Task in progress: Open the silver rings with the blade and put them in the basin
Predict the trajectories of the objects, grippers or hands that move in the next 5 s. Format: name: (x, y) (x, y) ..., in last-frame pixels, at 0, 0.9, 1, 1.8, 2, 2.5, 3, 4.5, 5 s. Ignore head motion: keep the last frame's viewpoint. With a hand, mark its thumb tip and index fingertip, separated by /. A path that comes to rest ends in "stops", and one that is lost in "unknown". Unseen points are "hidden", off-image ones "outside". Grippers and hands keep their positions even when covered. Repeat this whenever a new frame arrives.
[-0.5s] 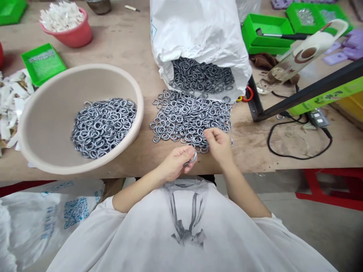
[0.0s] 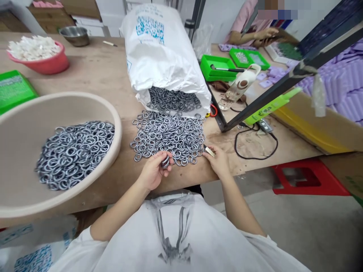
small blade with white handle: (209, 151) (174, 150) (173, 154) (169, 158) (169, 159) (202, 139) (211, 148) (169, 159) (175, 142)
handful of silver rings: (164, 162) (163, 163) (160, 165) (158, 164) (158, 165) (157, 168) (159, 168) (159, 168) (149, 167)
single silver ring: (205, 151) (205, 151) (205, 151) (205, 151) (205, 151) hidden hidden (167, 156) hidden
left hand: (169, 154)/(170, 157) (168, 155)/(167, 161) (166, 153)/(165, 160) (162, 153)/(160, 162) (163, 154)/(160, 162) (165, 160)/(165, 165) (165, 154)/(165, 160) (164, 152)/(163, 160) (156, 156)/(159, 153)
right hand: (204, 152)/(205, 148) (164, 153)/(166, 153) (162, 157)/(164, 154) (165, 159)/(169, 164) (164, 162)/(168, 165) (196, 141)/(198, 145) (202, 150)/(206, 150) (164, 162)/(169, 166) (170, 143)/(173, 140)

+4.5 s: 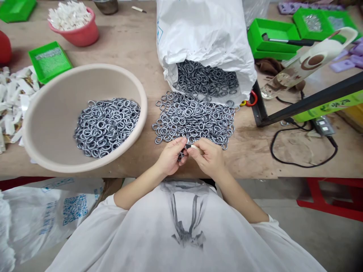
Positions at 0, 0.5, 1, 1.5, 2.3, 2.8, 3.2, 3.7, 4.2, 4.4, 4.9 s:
small blade with white handle: (193, 147) (198, 130) (198, 135) (197, 140) (190, 144) (197, 117) (197, 134) (191, 137) (190, 144) (191, 144) (204, 127)
handful of silver rings: (181, 154) (171, 151) (180, 154) (183, 153) (180, 153) (171, 151) (180, 155) (181, 153) (178, 151) (177, 151) (175, 152)
left hand: (189, 139)/(185, 147) (179, 141)/(182, 139) (188, 138)/(188, 145) (189, 138)/(187, 149) (186, 142)/(183, 152) (176, 140)/(180, 141) (189, 139)/(187, 143) (191, 140)/(187, 147) (187, 138)/(184, 146) (189, 143)/(184, 150) (181, 142)/(185, 142)
right hand: (187, 149)/(191, 154) (193, 130)/(196, 127) (192, 134)/(191, 137) (186, 140)/(188, 140) (187, 142)/(189, 151) (194, 118)/(195, 118) (189, 131)/(190, 137) (186, 139)/(183, 139) (185, 146)/(189, 152) (187, 142)/(192, 150) (199, 127)/(202, 127)

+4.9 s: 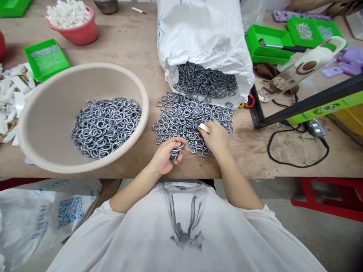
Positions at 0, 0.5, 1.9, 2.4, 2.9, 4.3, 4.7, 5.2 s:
small blade with white handle: (204, 128) (204, 130) (193, 141) (171, 149) (192, 137) (206, 127) (203, 124) (209, 123)
handful of silver rings: (176, 153) (176, 151) (180, 155) (150, 155) (173, 149) (183, 161) (171, 155) (171, 152)
left hand: (183, 143)/(186, 142) (186, 140)/(185, 140) (188, 143)/(184, 153) (153, 144)/(156, 144) (184, 141)/(184, 138) (189, 149)/(184, 155) (177, 146)/(179, 146) (183, 141)/(179, 142)
right hand: (199, 128)/(201, 127) (195, 129)/(195, 134) (189, 141)/(193, 149) (171, 154)/(171, 148) (181, 136)/(186, 138) (200, 129)/(200, 136) (199, 125)/(202, 123) (197, 122)/(199, 126)

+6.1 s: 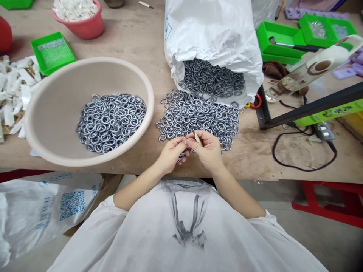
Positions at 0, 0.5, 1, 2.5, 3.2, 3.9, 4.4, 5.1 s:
small blade with white handle: (197, 139) (194, 143) (193, 148) (200, 136) (193, 143) (191, 146) (193, 146) (200, 138)
handful of silver rings: (182, 155) (179, 154) (180, 155) (180, 146) (179, 150) (180, 152) (179, 152) (184, 154)
left hand: (191, 140)/(188, 147) (188, 142)/(185, 147) (188, 142)/(185, 147) (188, 136)/(186, 139) (185, 137)/(182, 142) (186, 142)/(184, 145) (184, 140)/(182, 144) (189, 145)/(188, 150)
right hand: (187, 139)/(188, 139) (188, 145)/(190, 146) (185, 149)/(192, 154) (189, 133)/(191, 133) (190, 145)/(191, 148) (187, 146)/(191, 153) (189, 148)/(193, 155) (189, 143)/(186, 144)

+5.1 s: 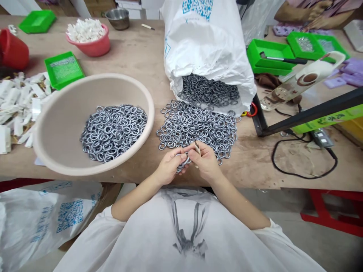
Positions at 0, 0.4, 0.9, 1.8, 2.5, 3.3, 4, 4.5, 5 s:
small blade with white handle: (197, 147) (199, 147) (204, 154) (204, 146) (217, 145) (273, 158) (272, 154) (269, 153) (265, 155)
left hand: (187, 154)/(187, 158) (190, 153)/(188, 156) (196, 153)/(192, 153) (194, 145)/(192, 149) unknown
right hand: (187, 152)/(185, 153) (194, 151)/(187, 152) (195, 155)/(191, 153) (195, 147)/(190, 148) (209, 143)/(202, 147) (268, 151)/(257, 152) (268, 148)/(262, 152) (266, 147)/(255, 148) unknown

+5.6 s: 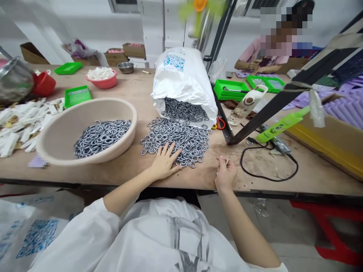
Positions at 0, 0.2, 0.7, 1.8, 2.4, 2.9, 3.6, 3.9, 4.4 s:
small blade with white handle: (227, 160) (224, 160) (218, 159) (220, 158) (218, 157) (178, 152) (175, 147) (177, 150) (169, 154)
single silver ring: hidden hidden hidden (169, 160) (168, 150) (171, 148) (167, 148) (169, 152) (164, 156)
left hand: (180, 167)/(181, 149) (180, 165)/(181, 151) (176, 160)/(178, 158) (178, 165)/(171, 161) (170, 150)/(172, 151) (168, 147)/(170, 150) (166, 151)/(165, 147) (168, 153)/(167, 155) (163, 155)/(165, 160)
right hand: (221, 156)/(217, 159) (218, 156)/(215, 162) (213, 156)/(212, 163) (213, 156)/(214, 164) (211, 155)/(213, 162) (169, 151)/(170, 149) (168, 146)/(169, 145) (170, 151)/(169, 151) (161, 155)/(165, 152)

